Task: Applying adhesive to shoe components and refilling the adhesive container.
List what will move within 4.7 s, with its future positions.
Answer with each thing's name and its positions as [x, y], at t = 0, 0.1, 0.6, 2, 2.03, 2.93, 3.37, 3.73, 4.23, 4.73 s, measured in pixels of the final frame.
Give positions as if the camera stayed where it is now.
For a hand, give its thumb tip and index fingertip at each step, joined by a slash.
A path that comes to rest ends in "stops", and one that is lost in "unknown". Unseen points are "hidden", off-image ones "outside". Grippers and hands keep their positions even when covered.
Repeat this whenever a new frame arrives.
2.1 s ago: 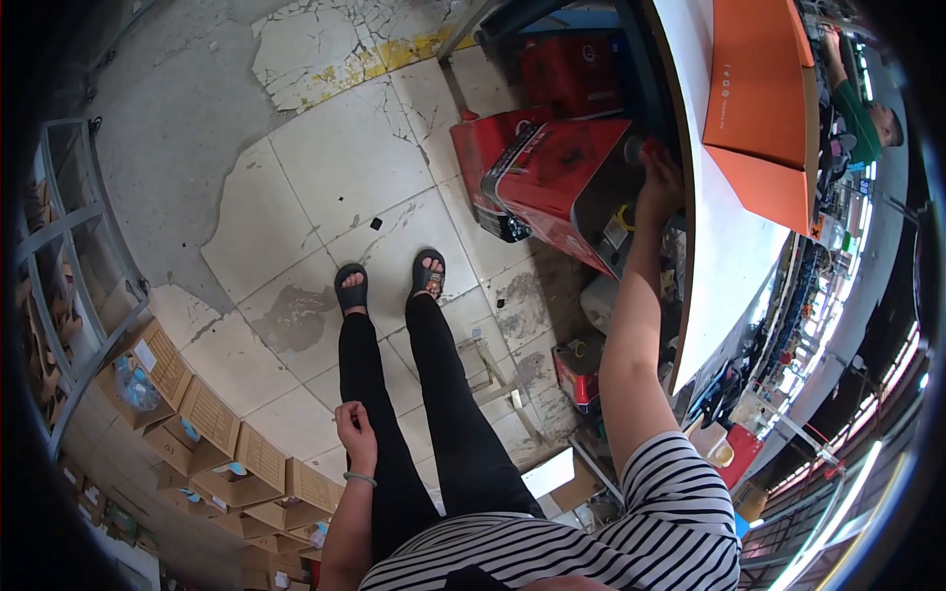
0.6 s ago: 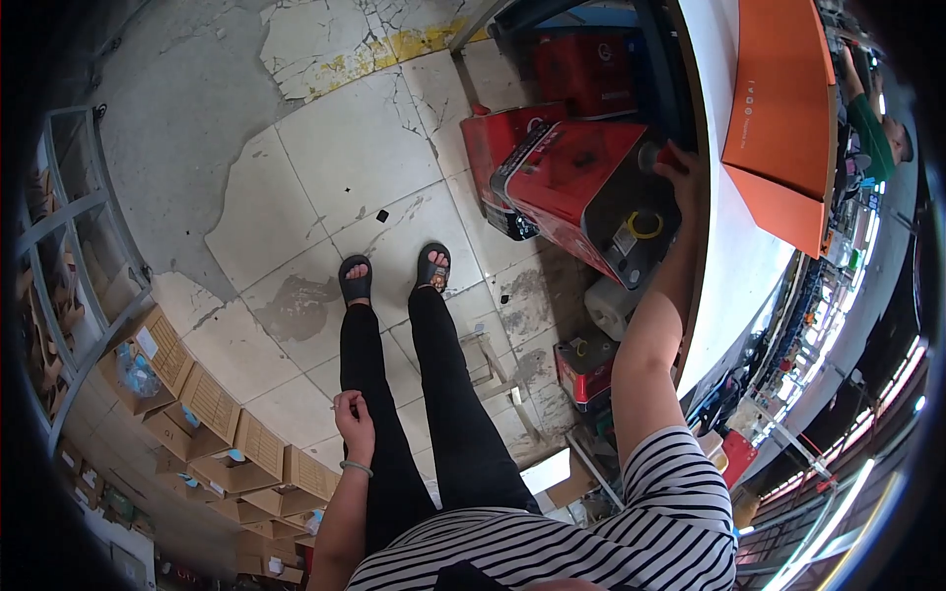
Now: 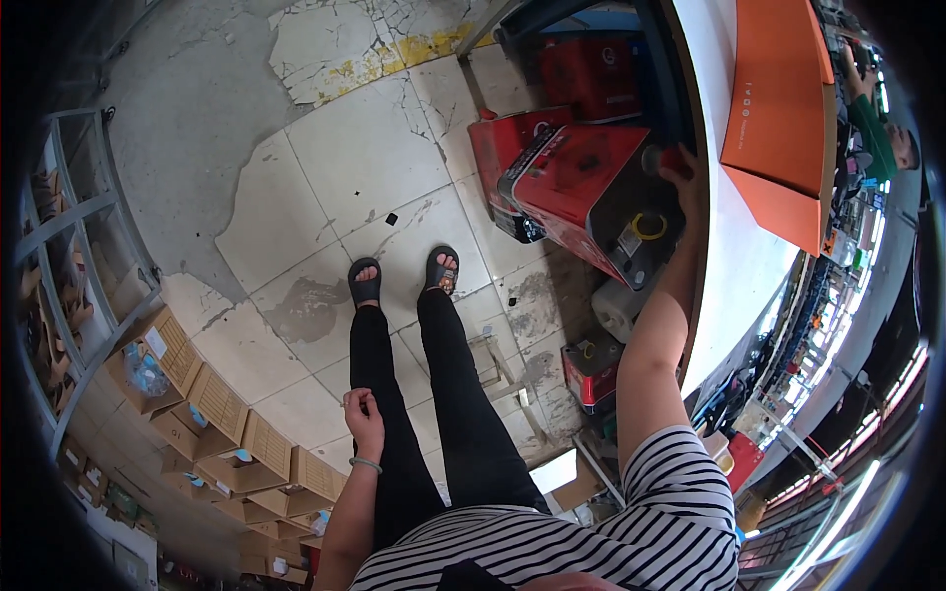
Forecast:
left hand: [369, 396]/[370, 394] [368, 397]/[369, 395] [368, 396]/[369, 393] [359, 395]/[360, 391] [358, 396]/[358, 392] [311, 364]/[309, 361] [277, 381]/[272, 375] [302, 384]/[294, 377] [302, 328]/[297, 320] [544, 364]/[533, 372]
right hand: [658, 166]/[679, 143] [656, 168]/[673, 143] [652, 140]/[670, 153] [647, 162]/[677, 143] [646, 161]/[675, 142] [671, 189]/[695, 178] [622, 189]/[642, 171] [570, 221]/[586, 198] [524, 278]/[533, 259] [562, 370]/[573, 362]

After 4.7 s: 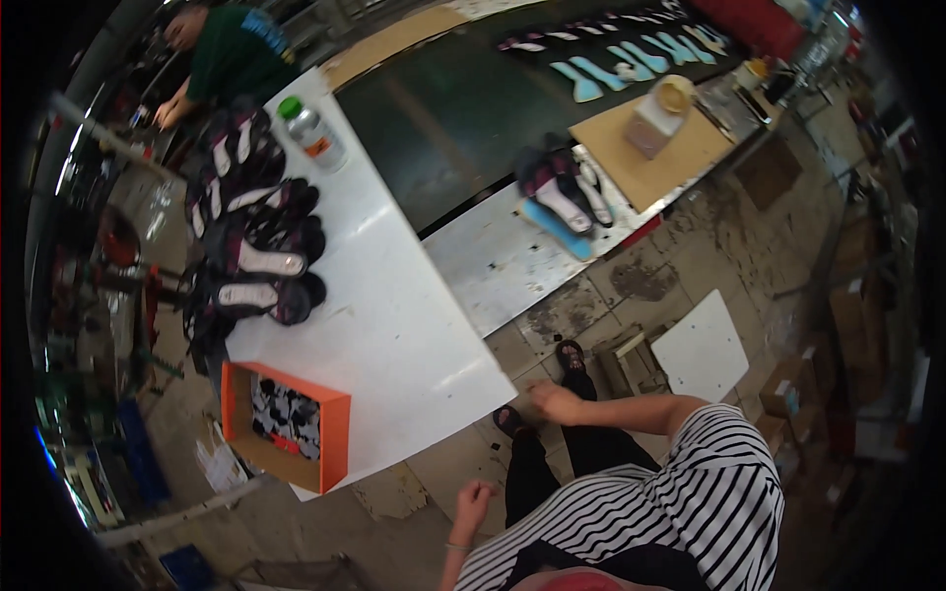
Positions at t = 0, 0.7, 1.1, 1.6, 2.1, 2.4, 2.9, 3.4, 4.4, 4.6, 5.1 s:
black and purple sandal: [551, 191] [538, 195] [513, 149] [429, 83] stops
black and purple sandal: [587, 182] [572, 184] [566, 123] [461, 67] [455, 75] stops
clear bottle with orange label: [315, 139] [315, 139] [315, 139] [315, 139] [315, 139] [315, 139] [315, 139] [342, 121] [622, 100] [683, 116] [745, 149]
green bottle cap: [290, 108] [290, 108] [290, 108] [290, 108] [290, 108] [290, 108] [290, 108] [329, 96] outside [714, 22] hidden
left hand: [487, 487]/[493, 490] [555, 222]/[544, 223] [515, 182]/[523, 177] [429, 96]/[433, 95] [497, 162]/[498, 167] [554, 137]/[559, 144] [369, 124]/[325, 153] [360, 118]/[301, 121] [626, 66]/[621, 52] [696, 90]/[697, 75] [757, 128]/[759, 122]
right hand: [539, 412]/[534, 401] [597, 215]/[593, 218] [603, 147]/[590, 150] [478, 79]/[476, 82] [679, 213]/[675, 222] [715, 158]/[711, 164] [709, 103]/[705, 102] [490, 93]/[477, 71] [610, 146]/[594, 92] [667, 163]/[659, 114] [732, 165]/[738, 137]

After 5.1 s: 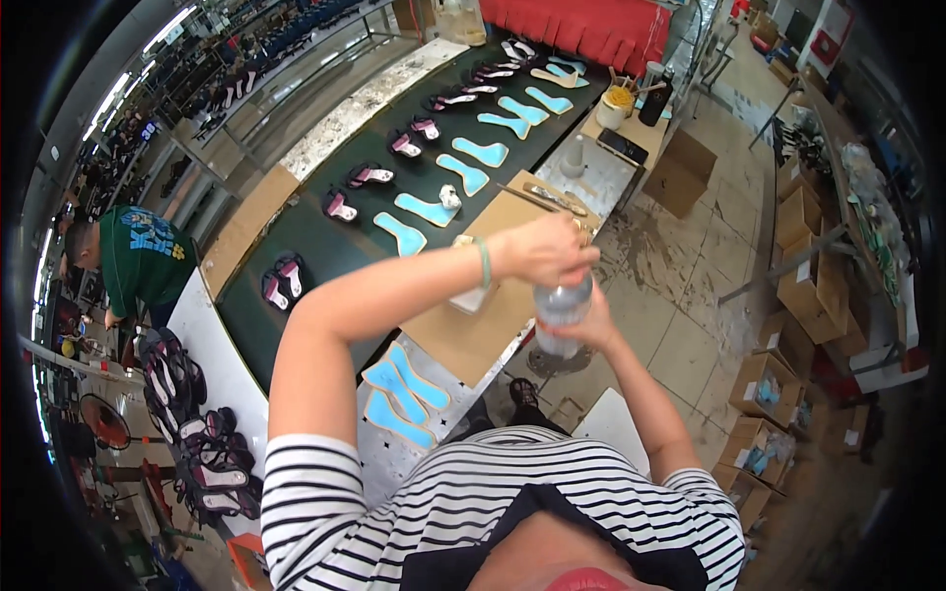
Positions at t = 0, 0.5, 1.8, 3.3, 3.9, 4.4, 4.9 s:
clear bottle with orange label: [562, 307] [555, 254] [552, 252] [585, 263] [625, 288] [548, 270] [543, 280]
green bottle cap: hidden hidden hidden [548, 217] [541, 251] stops
square glue jar with crusted rim: [471, 281] [471, 281] [471, 281] [471, 281] [471, 281] [467, 276] [452, 258]
left hand: [576, 273]/[580, 258] [566, 227]/[568, 213] [564, 220]/[559, 200] [547, 218]/[543, 208] [502, 356]/[494, 338] [496, 306]/[442, 282] [485, 292]/[428, 276]
right hand: [550, 330]/[565, 271] [537, 260]/[561, 219] [526, 252]/[561, 220] [567, 270]/[602, 245] [607, 300]/[640, 266] [532, 272]/[573, 245] [548, 309]/[550, 254]

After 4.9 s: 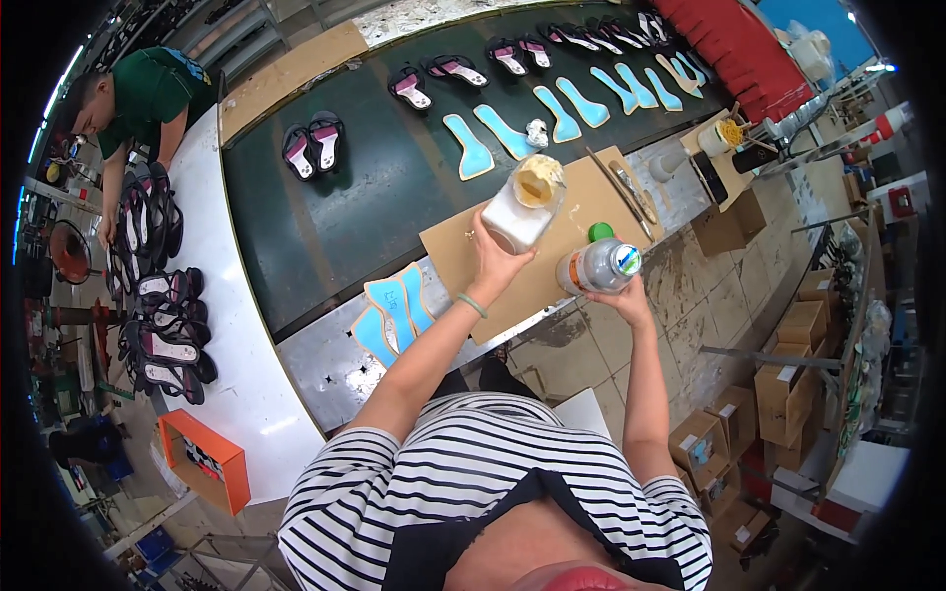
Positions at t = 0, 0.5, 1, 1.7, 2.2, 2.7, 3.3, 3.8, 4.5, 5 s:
clear bottle with orange label: [597, 267] [619, 282] [638, 228] [677, 217] [679, 216] [680, 211] [663, 227] [679, 238] [615, 175] [610, 177]
green bottle cap: [600, 233] [600, 233] [600, 233] [600, 233] [600, 233] [600, 233] [600, 233] [600, 233] [600, 233] [637, 215]
square glue jar with crusted rim: [523, 204] [534, 226] [565, 216] [600, 235] [600, 240] [601, 236] [603, 231] [529, 227] [513, 243] [506, 237]
left hand: [535, 250]/[483, 208] [514, 261]/[507, 185] [561, 265]/[527, 199] [605, 276]/[566, 212] [609, 279]/[571, 219] [608, 278]/[570, 217] [592, 272]/[568, 196] [525, 278]/[488, 211] [512, 285]/[467, 227] [568, 290]/[567, 258]
right hand: [589, 298]/[613, 244] [594, 303]/[638, 269] [629, 258]/[670, 210] [675, 247]/[693, 186] [681, 248]/[687, 181] [682, 243]/[682, 175] [647, 252]/[684, 204] [659, 245]/[692, 227] [596, 189]/[631, 162] [626, 220]/[642, 201]

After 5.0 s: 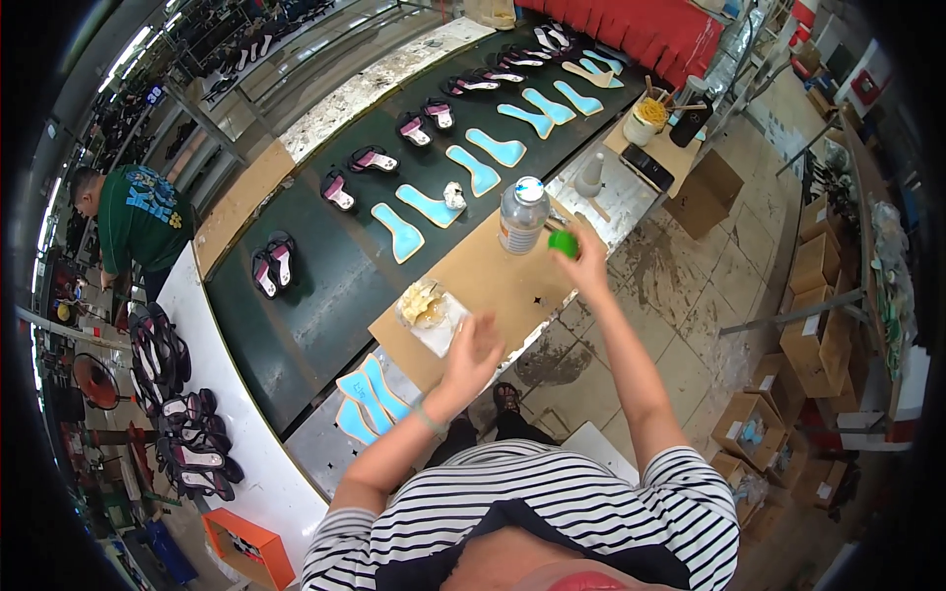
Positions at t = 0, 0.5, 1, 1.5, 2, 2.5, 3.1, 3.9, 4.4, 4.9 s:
clear bottle with orange label: [522, 217] [524, 210] [514, 213] [535, 206] [632, 281] [675, 299] [648, 295] [573, 241] [552, 262] hidden
green bottle cap: [563, 244] [525, 192] hidden hidden hidden hidden [663, 279] [585, 263] [552, 257] hidden
left hand: [502, 347]/[491, 316] [547, 230]/[504, 190] [542, 231]/[502, 191] [554, 233]/[523, 183] [628, 313]/[628, 248] [677, 321]/[678, 278] [655, 309]/[648, 278] [584, 242]/[561, 228] [566, 265]/[541, 260] [611, 358]/[602, 351]
right hand: [552, 253]/[564, 229] [542, 208]/[516, 179] [510, 207]/[508, 181] [522, 202]/[535, 172] [633, 261]/[646, 235] [689, 275]/[696, 282] [662, 283]/[668, 267] [635, 339]/[636, 337] [638, 377]/[639, 375] [706, 244]/[710, 238]

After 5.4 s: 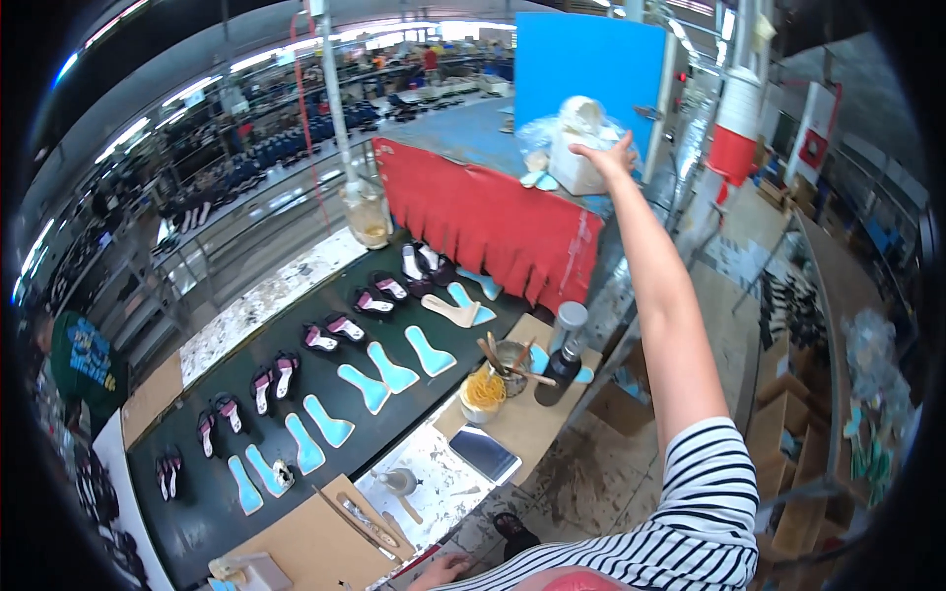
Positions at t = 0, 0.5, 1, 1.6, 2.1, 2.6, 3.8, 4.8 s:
square glue jar with crusted rim: [251, 575] [251, 575] [251, 575] [251, 575] [251, 575] [251, 575] [247, 564] [228, 542]
white jar with plastic wrap: [581, 148] [571, 104] [648, 438] [485, 490] [431, 515] hidden hidden hidden
left hand: [472, 563]/[471, 553] outside/[460, 589] outside outside outside outside outside/[282, 586] [278, 574]/[240, 544]
right hand: [571, 150]/[633, 134] [572, 122]/[620, 96] [644, 479]/[675, 435] [495, 504]/[500, 474] [438, 519]/[436, 489] [444, 540]/[443, 528] [273, 588]/[263, 541] [255, 575]/[245, 532]

